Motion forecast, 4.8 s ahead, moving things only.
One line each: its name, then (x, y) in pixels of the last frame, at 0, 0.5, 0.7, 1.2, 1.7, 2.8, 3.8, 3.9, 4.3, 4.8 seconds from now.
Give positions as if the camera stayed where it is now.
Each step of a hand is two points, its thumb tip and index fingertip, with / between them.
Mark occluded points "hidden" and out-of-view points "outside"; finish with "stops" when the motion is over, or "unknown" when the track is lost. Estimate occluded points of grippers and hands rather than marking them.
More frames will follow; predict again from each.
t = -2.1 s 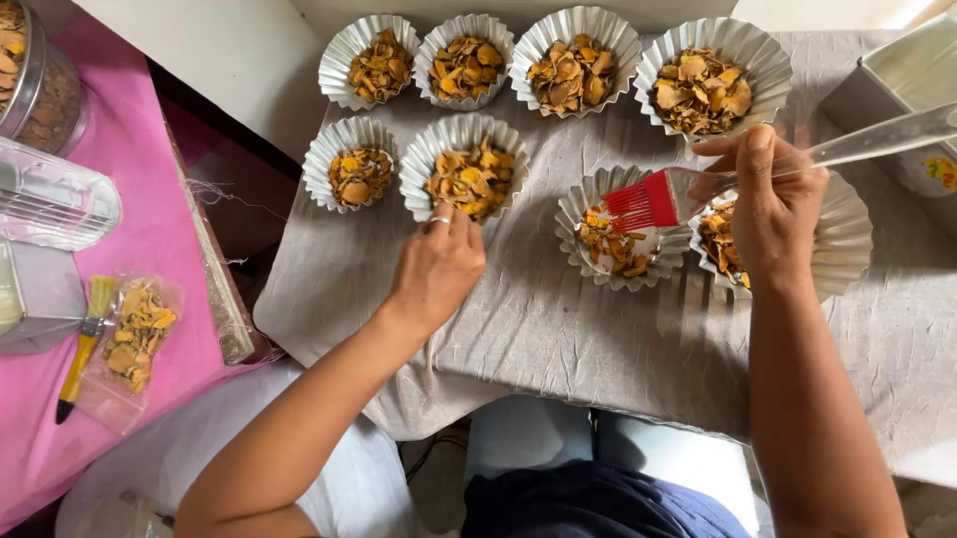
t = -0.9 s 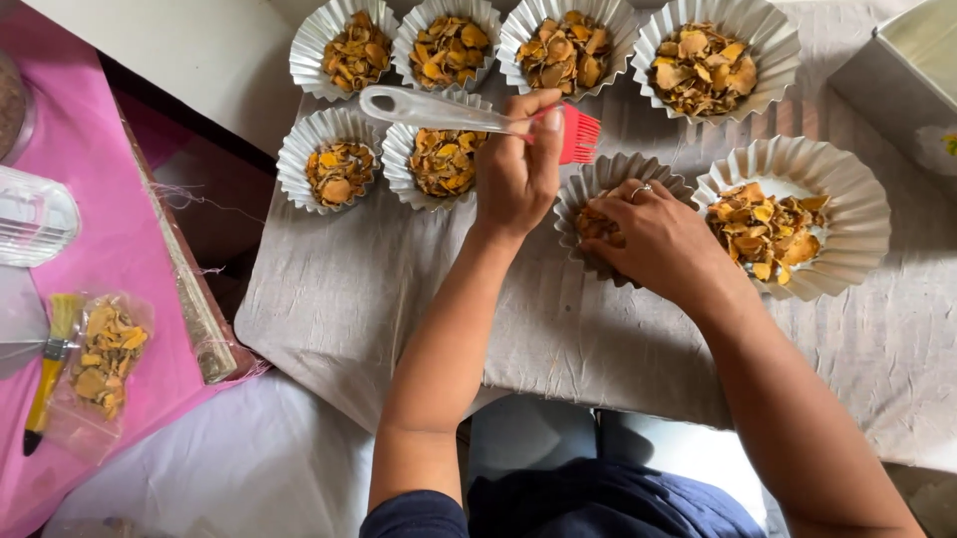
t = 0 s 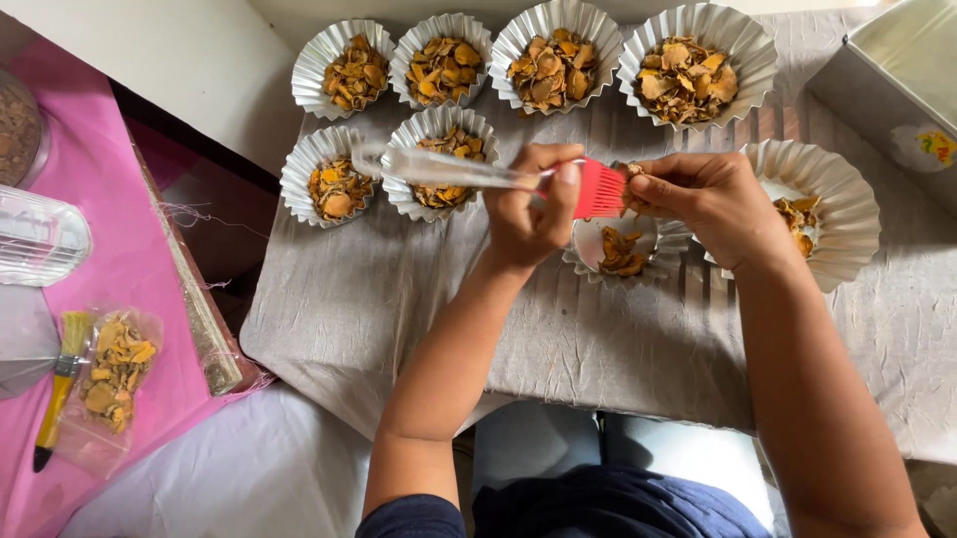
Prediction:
red silicone brush with clear handle: (516, 179) (530, 162) (529, 153) (527, 148) (518, 151) (542, 172) (516, 142) stops
left hand: (569, 171)/(583, 168) (587, 169)/(590, 157) (580, 159)/(586, 149) (578, 155)/(584, 148) (573, 152)/(580, 143) (599, 187)/(610, 169) (573, 142)/(574, 128) stops
right hand: (635, 189)/(625, 176) (745, 204)/(759, 188) (673, 205)/(678, 178) (610, 233)/(615, 216) (610, 224)/(616, 223) (768, 204)/(781, 205) (586, 245)/(599, 203) (591, 229)/(597, 208) (607, 226)/(597, 201) (610, 218)/(593, 199)

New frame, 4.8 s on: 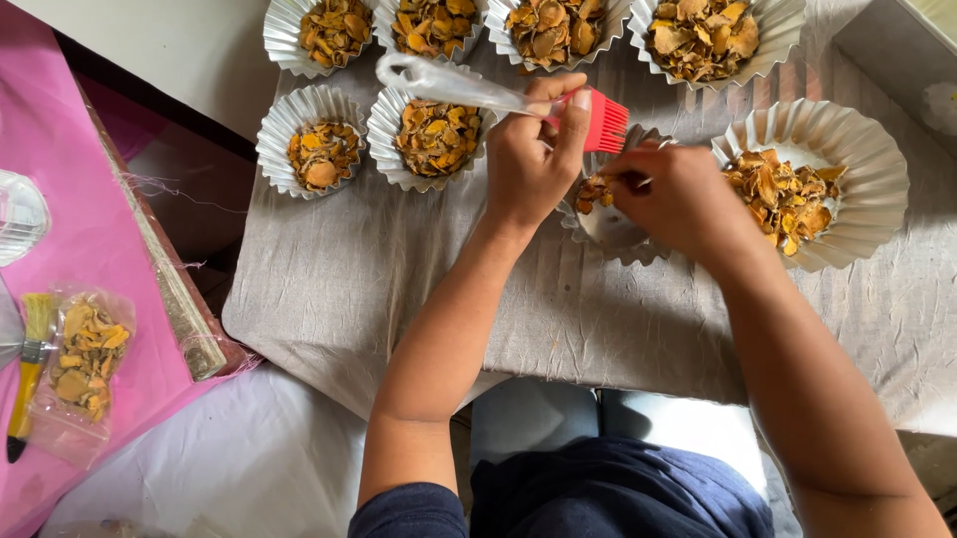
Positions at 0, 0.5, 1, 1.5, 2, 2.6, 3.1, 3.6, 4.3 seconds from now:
red silicone brush with clear handle: (516, 102) (524, 155) (550, 117) (532, 107) (529, 103) (529, 108) (529, 131) (514, 115) (520, 98)
left hand: (583, 104)/(586, 87) (594, 148)/(605, 137) (606, 128)/(608, 120) (589, 114)/(587, 106) (587, 112)/(585, 104) (587, 113)/(590, 102) (591, 128)/(602, 115) (580, 117)/(589, 104) (575, 108)/(582, 111)
right hand: (619, 188)/(601, 168) (656, 167)/(646, 157) (770, 151)/(780, 147) (623, 196)/(626, 202) (595, 205)/(602, 185) (593, 205)/(596, 191) (652, 164)/(659, 156) (801, 185)/(794, 189) (618, 193)/(603, 181)

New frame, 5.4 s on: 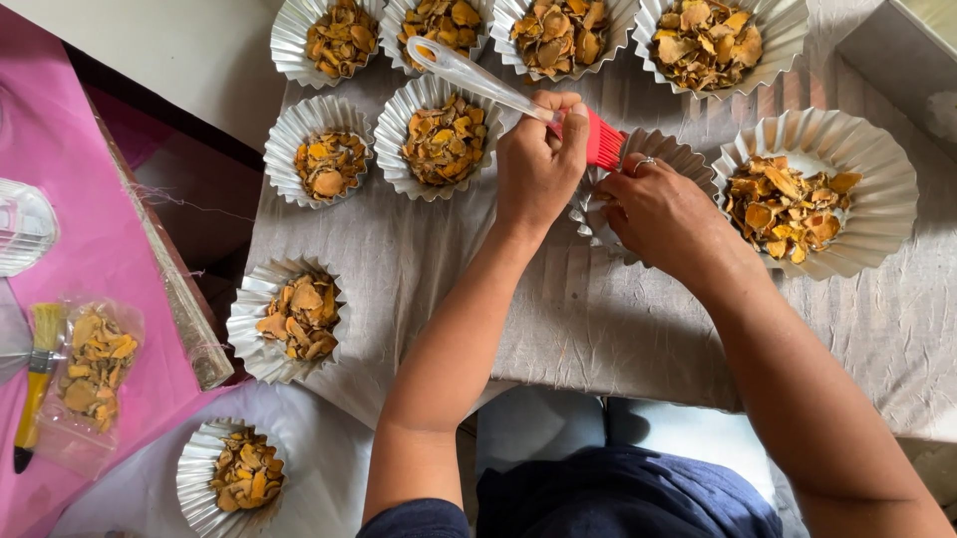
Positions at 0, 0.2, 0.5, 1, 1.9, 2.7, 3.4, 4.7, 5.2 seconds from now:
red silicone brush with clear handle: (520, 103) (521, 103) (514, 103) (547, 146) (503, 130) (432, 70) (440, 83) stops
medium fluted metal tin: (640, 199) (640, 199) (640, 199) (640, 199) (638, 193) (637, 190) (611, 264) hidden hidden
large fluted metal tin: (813, 193) (813, 193) (813, 193) (813, 193) (813, 193) (813, 193) (813, 193) (627, 158) (603, 137)
left hand: (578, 112)/(582, 115) (577, 114)/(582, 118) (577, 110)/(582, 109) (607, 141)/(614, 118) (562, 108)/(564, 83) (434, 94)/(392, 63) (606, 120)/(590, 115) (583, 237)/(567, 213) (582, 218)/(562, 195)
right hand: (607, 207)/(594, 195) (602, 202)/(605, 205) (612, 201)/(616, 205) (688, 141)/(678, 130) (622, 211)/(614, 200) (601, 217)/(601, 198) (627, 329)/(636, 327) unknown

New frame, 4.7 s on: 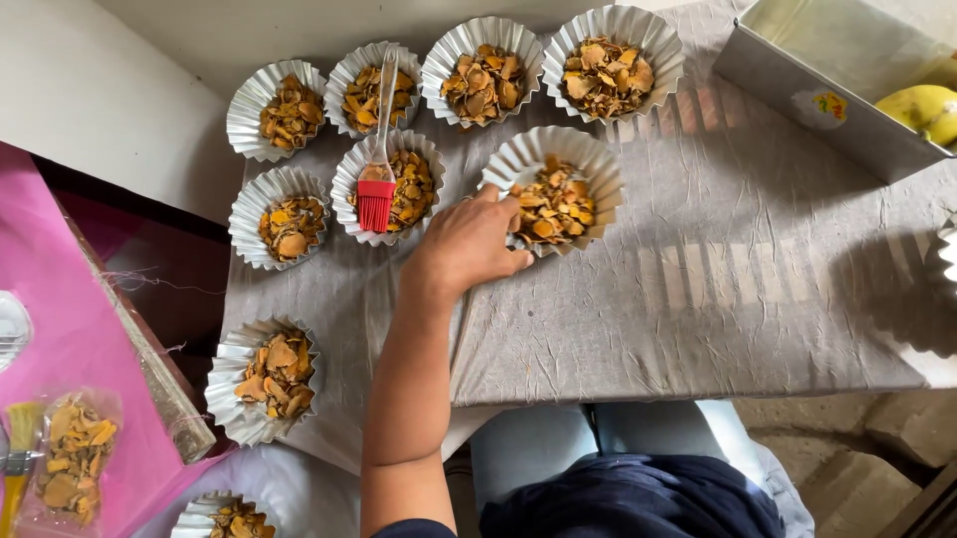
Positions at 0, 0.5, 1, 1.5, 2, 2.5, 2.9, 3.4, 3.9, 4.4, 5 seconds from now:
large fluted metal tin: (550, 190) (525, 175) stops
small clear plastic bag: hidden hidden hidden (620, 185) (604, 198) (608, 202) (627, 209) (600, 214) (609, 223) (600, 218) (610, 155)
left hand: (527, 264)/(510, 245) (521, 248)/(502, 230) (547, 216)/(511, 198) (586, 189)/(559, 110) (589, 197)/(591, 140) (585, 199)/(593, 160) (578, 198)/(588, 192) (576, 211)/(597, 224) (589, 232)/(608, 225) (601, 236)/(601, 213) (557, 210)/(534, 157)

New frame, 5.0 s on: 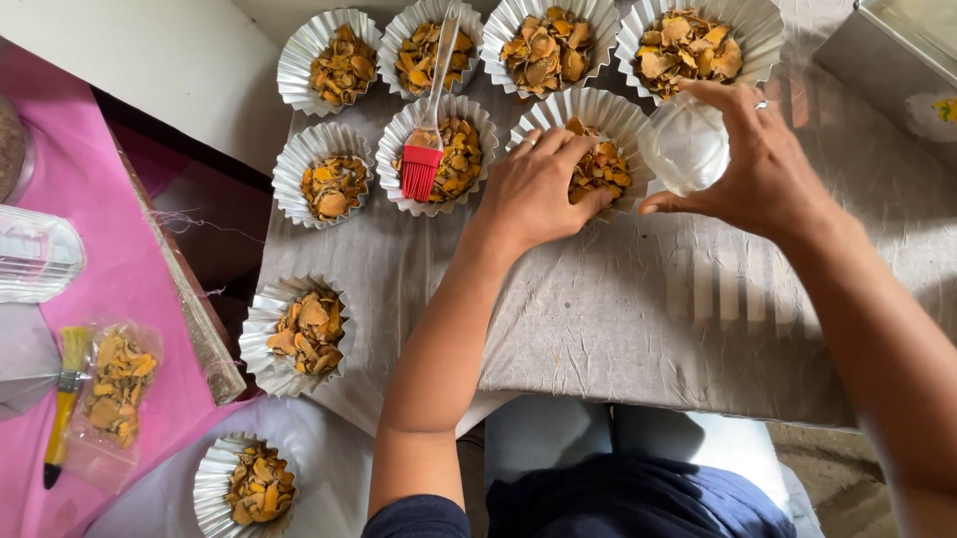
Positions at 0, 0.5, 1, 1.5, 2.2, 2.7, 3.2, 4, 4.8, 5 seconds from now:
large fluted metal tin: (582, 154) (603, 166) stops
small clear plastic bag: (686, 145) (689, 156) (681, 165) (671, 168) (676, 165) (712, 148) (684, 159) (673, 161) (658, 165) (659, 167)
left hand: (616, 198)/(598, 137) (631, 213)/(620, 157) (614, 190)/(609, 167) (627, 154)/(619, 124) (629, 162)/(649, 118) (623, 222)/(631, 154) (628, 215)/(620, 155) (608, 151)/(620, 119) (595, 172)/(642, 113) (616, 164)/(657, 124)
right hand: (654, 218)/(685, 90) (660, 227)/(691, 101) (651, 237)/(681, 108) (635, 232)/(675, 99) (640, 230)/(685, 105) (661, 211)/(732, 76) (650, 223)/(694, 94) (636, 218)/(685, 98) (625, 227)/(661, 106) (626, 226)/(660, 107)

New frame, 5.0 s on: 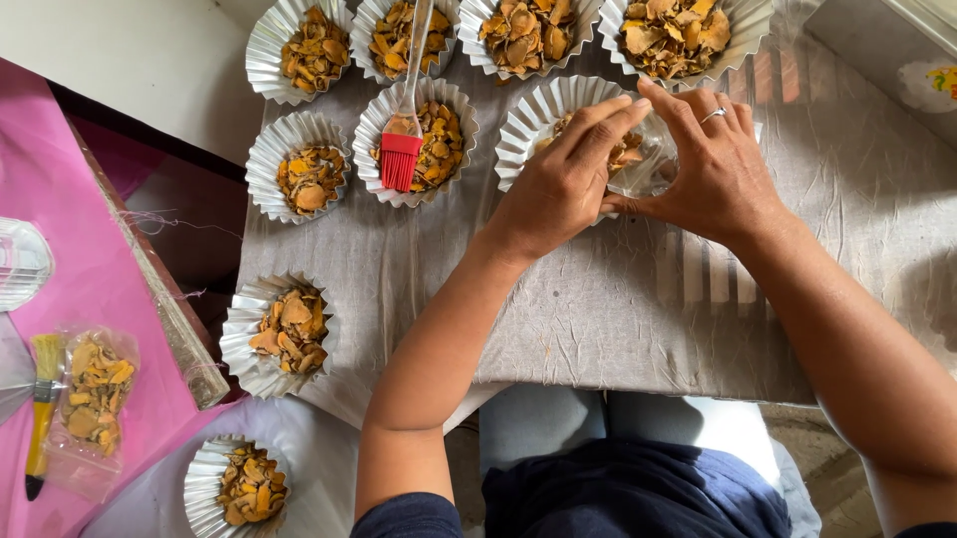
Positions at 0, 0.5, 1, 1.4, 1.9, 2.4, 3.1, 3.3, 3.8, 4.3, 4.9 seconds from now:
large fluted metal tin: (573, 148) (573, 148) (573, 148) (594, 160) stops
small clear plastic bag: (644, 148) (652, 142) (705, 113) (696, 116) (672, 138) (662, 141) (651, 149) (652, 147) (710, 114) (684, 136) (661, 149)
left hand: (600, 146)/(641, 104) (619, 152)/(614, 135) (608, 184)/(601, 128) (617, 204)/(621, 158) (611, 200)/(584, 150) (595, 192)/(601, 148) (616, 152)/(612, 120) (618, 155)/(628, 114) (621, 202)/(629, 151) (601, 205)/(603, 154) (618, 206)/(609, 160)
right hand: (612, 210)/(644, 85) (611, 211)/(657, 73) (651, 176)/(724, 52) (652, 187)/(715, 48) (640, 207)/(676, 74) (638, 207)/(668, 77) (614, 219)/(654, 81) (619, 219)/(655, 80) (663, 201)/(718, 44) (662, 221)/(684, 70) (644, 224)/(659, 85)

